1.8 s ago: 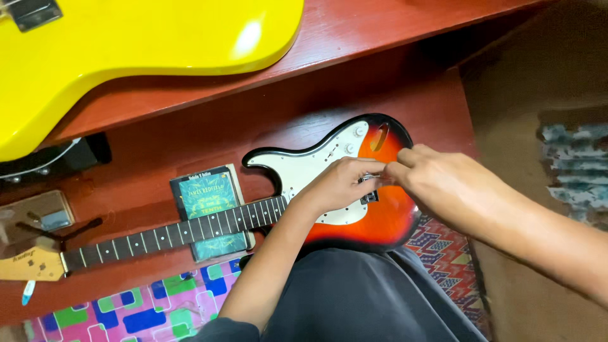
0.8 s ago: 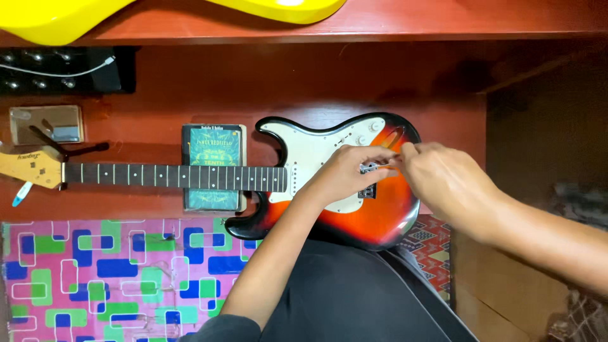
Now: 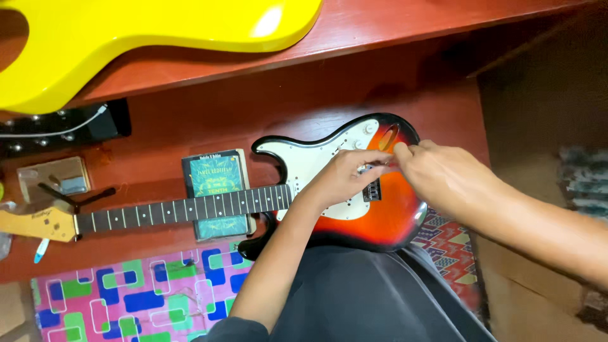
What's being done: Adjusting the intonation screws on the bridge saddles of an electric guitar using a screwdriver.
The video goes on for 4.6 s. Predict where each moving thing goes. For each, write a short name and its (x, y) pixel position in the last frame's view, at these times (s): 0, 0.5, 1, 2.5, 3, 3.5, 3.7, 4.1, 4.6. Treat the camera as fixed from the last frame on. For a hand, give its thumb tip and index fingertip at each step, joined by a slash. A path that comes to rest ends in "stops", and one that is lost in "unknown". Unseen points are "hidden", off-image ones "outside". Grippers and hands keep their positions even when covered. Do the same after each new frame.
small red-handled screwdriver: (388, 163) (389, 161) (385, 160) (390, 167) (396, 169) (394, 163) (386, 162) (313, 272) outside
left hand: (385, 170)/(397, 158) (389, 173)/(398, 164) (387, 173)/(396, 163) (385, 174)/(402, 172) (389, 176)/(400, 167) (391, 177)/(399, 168) (384, 176)/(395, 168) (328, 285)/(330, 271) outside
right hand: (421, 176)/(415, 167) (394, 166)/(410, 166) (390, 159)/(414, 165) (392, 169)/(427, 176) (406, 170)/(415, 168) (406, 168)/(409, 154) (408, 159)/(404, 153) (312, 253)/(338, 243) (272, 296)/(275, 296)

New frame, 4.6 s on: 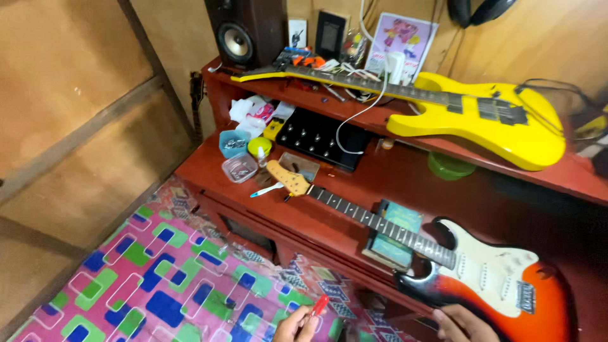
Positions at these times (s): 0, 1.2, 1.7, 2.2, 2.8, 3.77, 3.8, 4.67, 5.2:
small red-handled screwdriver: (317, 308) (226, 177) (225, 172) (226, 156) (235, 164) (250, 160) (251, 160) (496, 312) (503, 279)
small silver screw: hidden hidden hidden (235, 162) (244, 183) (288, 229) (292, 231) (490, 338) (540, 295)
left hand: (316, 317)/(325, 312) (219, 180)/(226, 175) (220, 175)/(228, 173) (227, 158)/(229, 160) (240, 168)/(234, 174) (244, 164)/(247, 164) (247, 162)/(250, 162) (492, 315)/(501, 318) (507, 284)/(510, 283)
right hand: (436, 316)/(434, 321) (262, 189)/(259, 193) (258, 181)/(254, 184) (228, 163)/(233, 163) (242, 183)/(245, 185) (285, 230)/(290, 229) (289, 233)/(293, 232) outside/(488, 334) (544, 299)/(542, 296)

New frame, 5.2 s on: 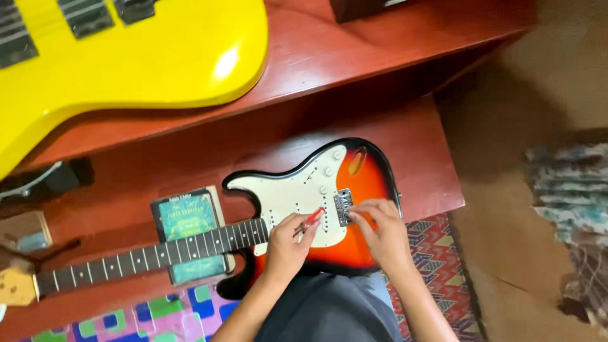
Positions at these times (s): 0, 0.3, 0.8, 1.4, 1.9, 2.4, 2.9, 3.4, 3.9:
small red-handled screwdriver: (310, 220) (297, 231) (334, 247) (361, 228) (376, 220) (370, 214) (363, 212) (362, 218) (362, 201)
small silver screw: (349, 212) (338, 200) (337, 201) (336, 206) (336, 210) (334, 206) (333, 206) hidden hidden
left hand: (315, 225)/(318, 220) (305, 233)/(303, 228) (342, 246)/(338, 240) (355, 241)/(348, 239) (334, 211)/(333, 207) (333, 208)/(332, 205) (332, 209)/(332, 204) (370, 222)/(370, 215) (365, 211)/(367, 193)
right hand: (353, 215)/(351, 211) (343, 203)/(342, 201) (343, 204)/(342, 202) (364, 230)/(354, 230) (373, 221)/(371, 213) (369, 216)/(369, 208) (361, 216)/(364, 206) (365, 210)/(365, 214) (352, 214)/(354, 212)

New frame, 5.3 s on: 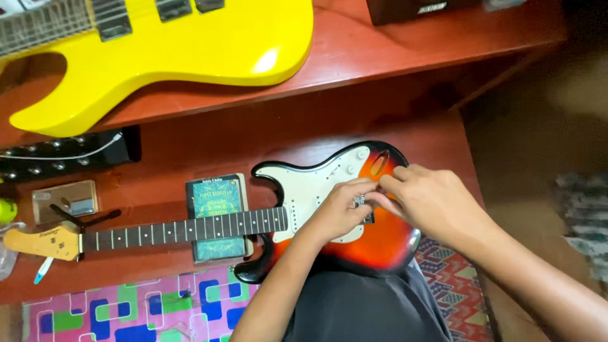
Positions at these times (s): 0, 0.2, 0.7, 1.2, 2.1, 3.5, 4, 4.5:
small red-handled screwdriver: (378, 190) (376, 193) (378, 190) (374, 187) (373, 192) (368, 190) stops
left hand: (370, 204)/(384, 198) (377, 202)/(389, 198) (381, 205)/(384, 194) (379, 196)/(386, 195) (380, 200)/(382, 197) (374, 199)/(380, 199) (376, 197)/(379, 190) (371, 195)/(376, 187)
right hand: (383, 198)/(394, 196) (389, 200)/(391, 197) (384, 200)/(390, 193) (370, 183)/(393, 180) (414, 208)/(391, 191) (370, 186)/(400, 192) (369, 201)/(385, 178) (390, 187)/(384, 185)

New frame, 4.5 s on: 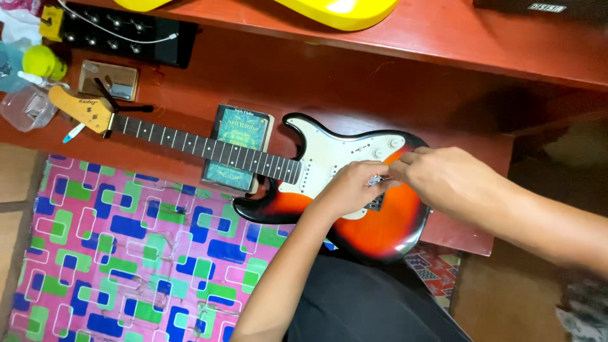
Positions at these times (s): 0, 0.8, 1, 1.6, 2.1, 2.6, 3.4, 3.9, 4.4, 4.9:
small red-handled screwdriver: (389, 177) (393, 181) (390, 174) (139, 242) (5, 216) outside outside outside (106, 238) (247, 255)
small silver screw: hidden hidden hidden hidden hidden hidden hidden outside (116, 260) (249, 273)
left hand: (392, 184)/(401, 178) (388, 187)/(401, 183) (381, 188)/(390, 187) (136, 251)/(132, 259) (5, 226)/(9, 213) outside outside outside (101, 251)/(118, 251) (244, 267)/(248, 271)
right hand: (415, 184)/(410, 180) (412, 188)/(413, 185) (390, 182)/(415, 177) (134, 249)/(151, 249) outside/(18, 216) (42, 105)/(51, 110) (63, 106)/(65, 98) outside (111, 267)/(118, 260) (246, 279)/(249, 277)

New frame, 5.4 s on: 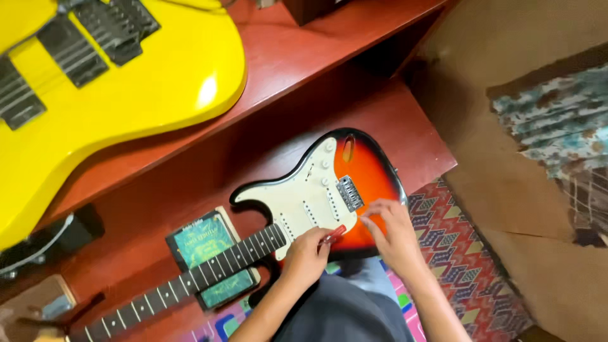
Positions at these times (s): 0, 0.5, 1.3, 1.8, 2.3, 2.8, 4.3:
small red-handled screwdriver: (333, 235) (324, 233) (384, 211) (386, 201) (380, 204) (375, 200) (369, 190)
small silver screw: (360, 216) (347, 203) (348, 204) (348, 206) (346, 208) (345, 206) hidden
left hand: (325, 244)/(335, 235) (327, 240)/(327, 232) (367, 233)/(364, 209) (346, 210)/(347, 207) (343, 210)/(344, 208) (340, 207)/(343, 199) (374, 202)/(358, 173)
right hand: (365, 220)/(366, 216) (350, 205)/(354, 203) (388, 211)/(380, 209) (387, 202)/(381, 196) (378, 207)/(373, 200) (362, 204)/(385, 204) (376, 198)/(367, 180)

